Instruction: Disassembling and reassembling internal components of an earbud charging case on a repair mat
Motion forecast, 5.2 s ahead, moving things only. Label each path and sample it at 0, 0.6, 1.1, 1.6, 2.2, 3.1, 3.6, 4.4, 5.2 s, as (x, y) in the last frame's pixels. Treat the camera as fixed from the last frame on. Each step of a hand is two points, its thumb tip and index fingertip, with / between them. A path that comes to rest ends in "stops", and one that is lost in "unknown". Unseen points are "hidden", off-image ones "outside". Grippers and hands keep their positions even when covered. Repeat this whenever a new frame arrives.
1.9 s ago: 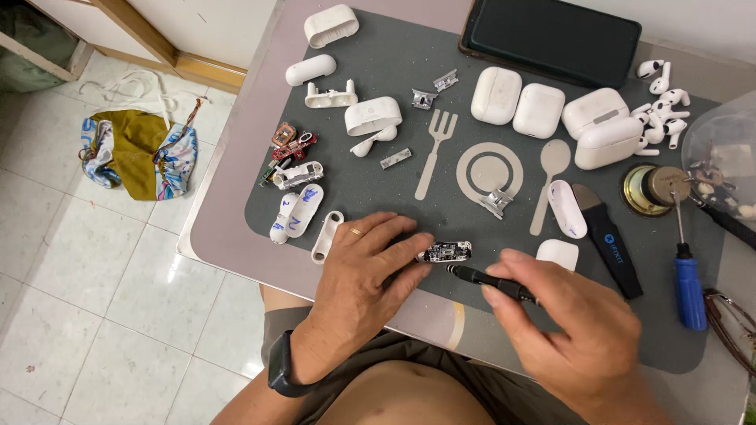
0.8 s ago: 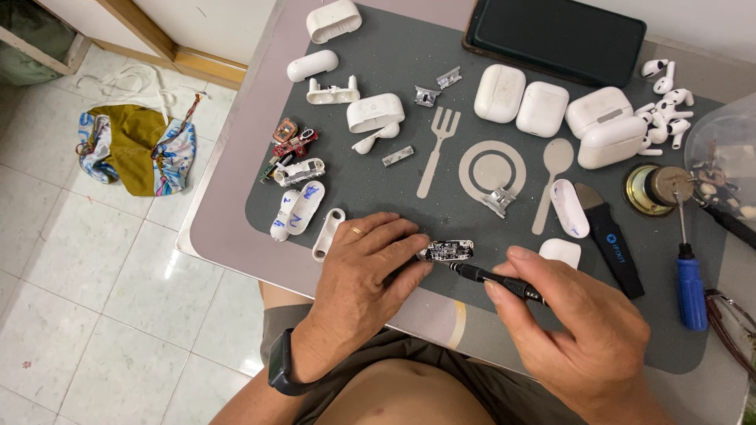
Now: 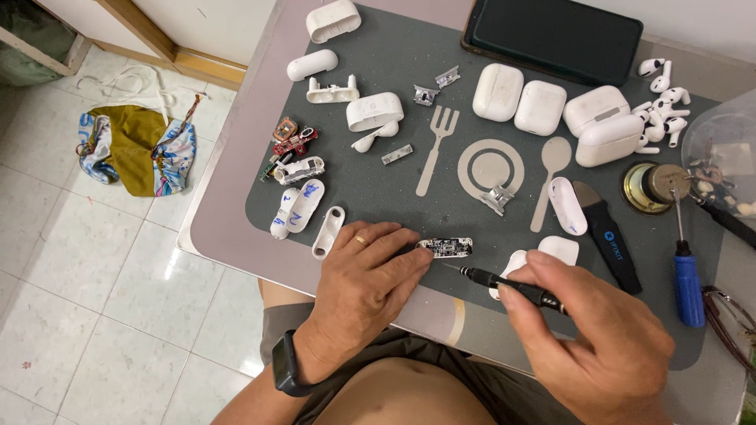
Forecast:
black precision screwdriver: (508, 286) (501, 278) (497, 276) (483, 263) (510, 251) (509, 261) (507, 263) (498, 267) hidden
left hand: (426, 261)/(428, 254) (427, 259)/(425, 243) (429, 262)/(425, 242) (434, 266)/(427, 234) (428, 261)/(429, 255) (425, 261)/(425, 243) (424, 260)/(424, 243) (433, 268)/(428, 237) (427, 262)/(421, 247)
right hand: (510, 277)/(534, 259) (500, 270)/(529, 244) (496, 271)/(520, 245) (477, 262)/(477, 223) (504, 236)/(522, 196) (506, 244)/(529, 211) (500, 246)/(522, 210) (484, 257)/(501, 220) (410, 252)/(371, 237)

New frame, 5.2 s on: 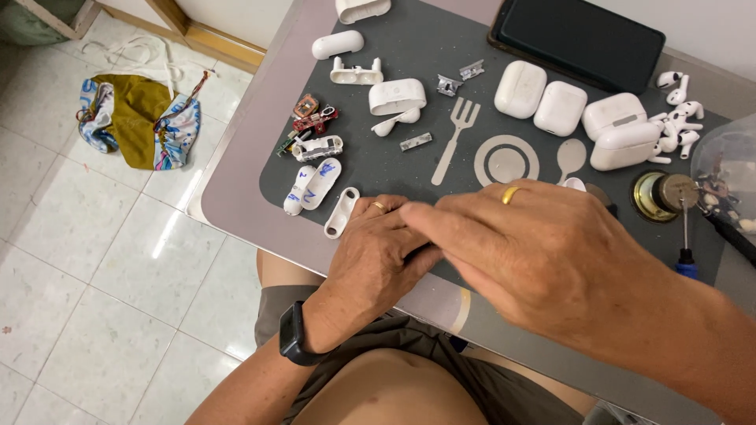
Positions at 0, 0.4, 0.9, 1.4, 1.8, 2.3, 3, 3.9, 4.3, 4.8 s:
black precision screwdriver: hidden hidden hidden hidden hidden hidden (462, 312) (478, 216) stops
earbud case inner assembly with circuit board: hidden hidden hidden hidden hidden hidden (454, 225) (434, 215) (475, 253) (488, 264)
left hand: (449, 247)/(443, 231) (442, 243)/(440, 228) (443, 240)/(434, 239) (440, 240)/(435, 235) (443, 241)/(432, 242) (450, 243)/(444, 231) (444, 240)/(439, 215) (419, 236)/(414, 199) (458, 276)/(464, 236) (452, 252)/(464, 246)
right hand: (446, 228)/(411, 208) (424, 238)/(456, 249) (433, 232)/(431, 232) (430, 230)/(405, 216) (442, 232)/(406, 201) (446, 236)/(418, 191) (510, 393)/(530, 408) (455, 260)/(479, 227) (485, 267)/(487, 232) (496, 269)/(501, 244)

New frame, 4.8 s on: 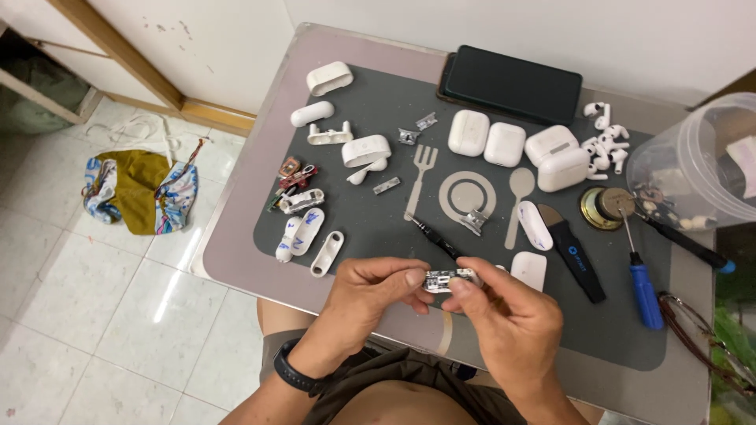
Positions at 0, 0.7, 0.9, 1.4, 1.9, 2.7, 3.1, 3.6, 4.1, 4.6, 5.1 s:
earbud case inner assembly with circuit board: (450, 281) (441, 274) (440, 275) (431, 272) (434, 269) (441, 281) (442, 281) (453, 284) (453, 290) (428, 270) (442, 249)
left hand: (418, 274)/(430, 268) (412, 287)/(422, 260) (412, 290)/(421, 264) (410, 283)/(421, 261) (409, 276)/(418, 250) (426, 295)/(429, 273) (420, 297)/(419, 267) (444, 302)/(447, 261) (443, 306)/(448, 268) (414, 287)/(422, 257) (417, 257)/(426, 238)
right hand: (457, 284)/(460, 263) (453, 282)/(460, 258) (452, 281)/(459, 258) (446, 281)/(452, 257) (460, 257)/(451, 268) (459, 261)/(451, 291) (451, 304)/(451, 260) (454, 308)/(466, 250) (454, 307)/(459, 273) (547, 381)/(598, 322) (639, 347)/(640, 333)

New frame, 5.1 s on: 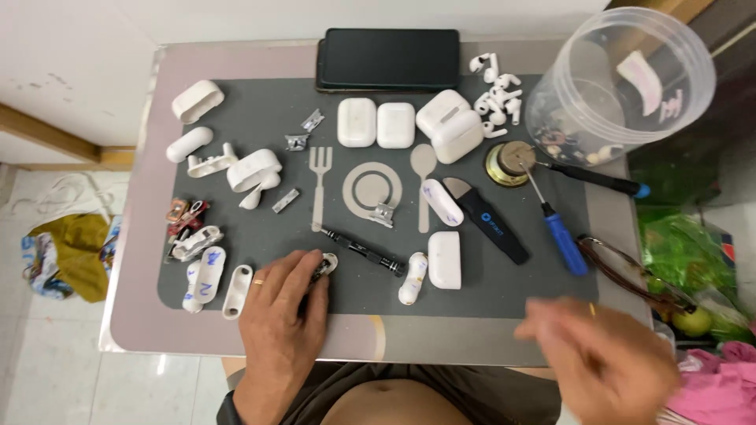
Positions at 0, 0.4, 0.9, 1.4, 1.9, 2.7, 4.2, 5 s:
earbud case inner assembly with circuit board: (323, 267) hidden hidden hidden (307, 279) stops
white case lid shell with blue marks: (443, 202) (443, 202) (443, 202) (461, 203) (498, 321) (485, 268) (482, 277) (485, 280)
small metal hinge: (382, 215) (382, 215) (382, 215) (382, 215) (382, 215) (398, 214) (494, 272) (493, 277)
left hand: (317, 274)/(318, 253) (382, 232)/(382, 214) (396, 210)/(391, 206) (435, 203)/(438, 205) (498, 326)/(493, 319) (399, 218)/(406, 201) (502, 283)/(494, 303) (498, 280)/(493, 295)
right hand: (543, 313)/(541, 299) (523, 304)/(512, 302) (522, 266)/(518, 256) (553, 272)/(543, 243) (501, 301)/(473, 276) (514, 273)/(476, 251) (501, 292)/(478, 257) (504, 299)/(487, 263)

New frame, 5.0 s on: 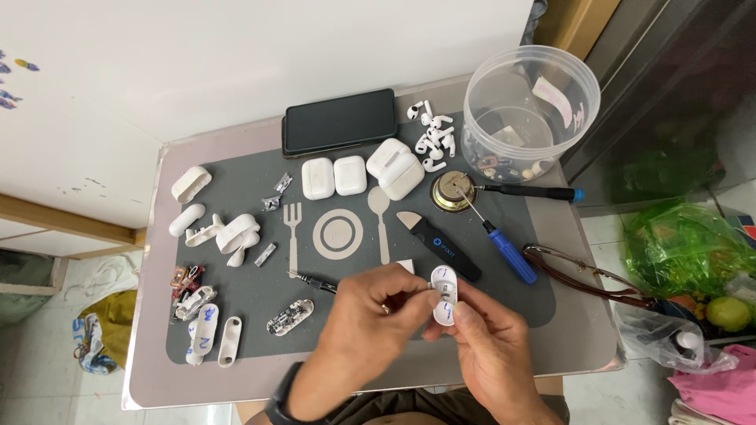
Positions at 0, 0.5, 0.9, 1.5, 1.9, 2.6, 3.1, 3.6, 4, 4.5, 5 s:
white case lid shell with blue marks: (444, 295) (449, 302) (449, 299) (443, 295) (444, 295) (458, 306) (459, 309) (515, 285) (511, 283) (520, 272) (487, 268)
small metal hinge: (437, 290) (433, 297) (431, 294) (429, 289) (428, 292) (446, 308) (445, 305) (493, 289) (483, 289) (493, 277) (463, 269)
white contoured lid insert: (379, 302) (379, 302) (379, 302) (379, 302) (379, 302) (379, 302) (379, 302) (379, 302) (372, 306) (357, 319) (373, 326)
left hand: (437, 292)/(434, 307) (445, 302)/(448, 314) (444, 303)/(449, 303) (432, 294)/(446, 310) (440, 304)/(446, 307) (444, 304)/(449, 332) (450, 309)/(440, 328) (308, 283)/(312, 286) (375, 334)/(363, 318) (355, 340)/(357, 321) (380, 380)/(379, 331)
right hand: (461, 310)/(447, 280) (464, 316)/(451, 281) (464, 311)/(451, 282) (460, 306)/(445, 280) (462, 308)/(447, 281) (463, 300)/(451, 272) (463, 304)/(465, 278) (515, 284)/(515, 256) (510, 288)/(512, 254) (510, 273)/(516, 244) (475, 287)/(483, 253)

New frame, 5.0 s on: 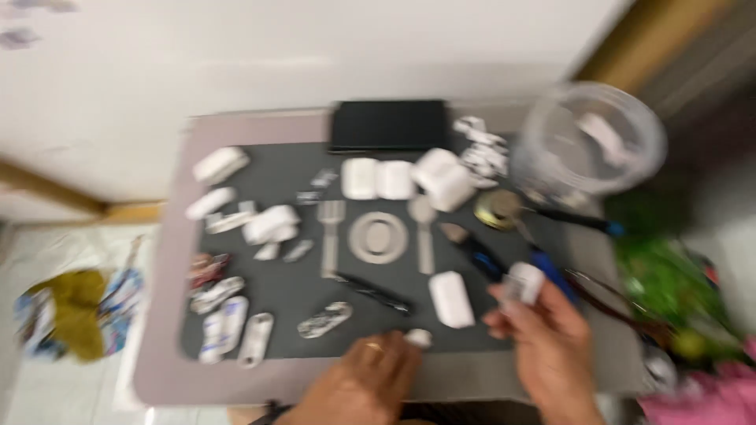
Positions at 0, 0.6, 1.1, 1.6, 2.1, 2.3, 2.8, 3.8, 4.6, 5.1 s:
white case lid shell with blue marks: (521, 289) (499, 292) (494, 296) (492, 317) (495, 312) (494, 312) (487, 312) (490, 319) (487, 316) (485, 327)
small metal hinge: (512, 289) (486, 292) (483, 295) hidden hidden hidden hidden (481, 325) hidden hidden
white contoured lid insert: (417, 339) (459, 317) (493, 310) (521, 313) (507, 313) (504, 313) (495, 314) (501, 323) (496, 321) (495, 328)
left hand: (425, 396)/(418, 345) (454, 333)/(447, 307) (471, 319)/(478, 305) (496, 291)/(513, 302) (498, 292)/(515, 276) (506, 294)/(507, 300) (504, 305)/(491, 321) (483, 294)/(483, 316) (495, 314)/(495, 317) (491, 318)/(483, 325)
right hand: (509, 307)/(516, 274) (493, 307)/(497, 271) (489, 315)/(493, 277) (478, 327)/(474, 286) (484, 325)/(476, 287) (489, 323)/(476, 286) (470, 326)/(460, 317) (513, 328)/(475, 300) (493, 324)/(478, 303) (513, 319)/(483, 317)

